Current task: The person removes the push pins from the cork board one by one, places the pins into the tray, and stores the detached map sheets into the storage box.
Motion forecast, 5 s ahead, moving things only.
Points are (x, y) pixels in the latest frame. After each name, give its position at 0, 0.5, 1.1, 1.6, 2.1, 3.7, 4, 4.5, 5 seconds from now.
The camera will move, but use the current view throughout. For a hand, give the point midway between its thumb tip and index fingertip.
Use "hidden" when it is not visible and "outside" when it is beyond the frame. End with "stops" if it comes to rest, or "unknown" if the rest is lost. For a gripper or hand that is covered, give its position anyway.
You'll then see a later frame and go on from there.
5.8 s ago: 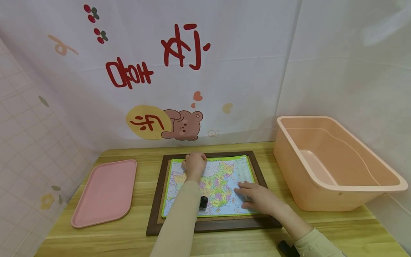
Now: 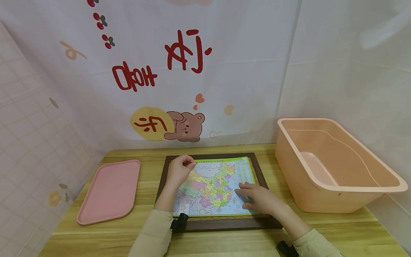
small metal push pin: (196, 163) (184, 162) (172, 163) (160, 165) (148, 166) (126, 179) (124, 181) hidden hidden
left hand: (194, 164) (183, 164) (169, 164) (157, 165) (146, 168) (122, 181) (121, 184) stops

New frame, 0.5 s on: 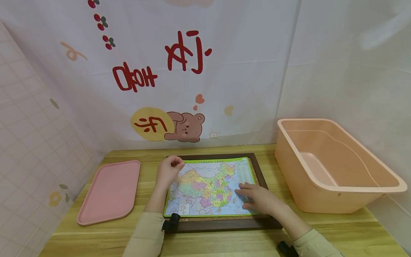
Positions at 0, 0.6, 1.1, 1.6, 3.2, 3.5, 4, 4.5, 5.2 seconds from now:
small metal push pin: (184, 163) (172, 163) (160, 165) (148, 166) (126, 179) (124, 181) hidden hidden hidden
left hand: (183, 164) (169, 164) (157, 165) (146, 168) (122, 181) (121, 184) stops

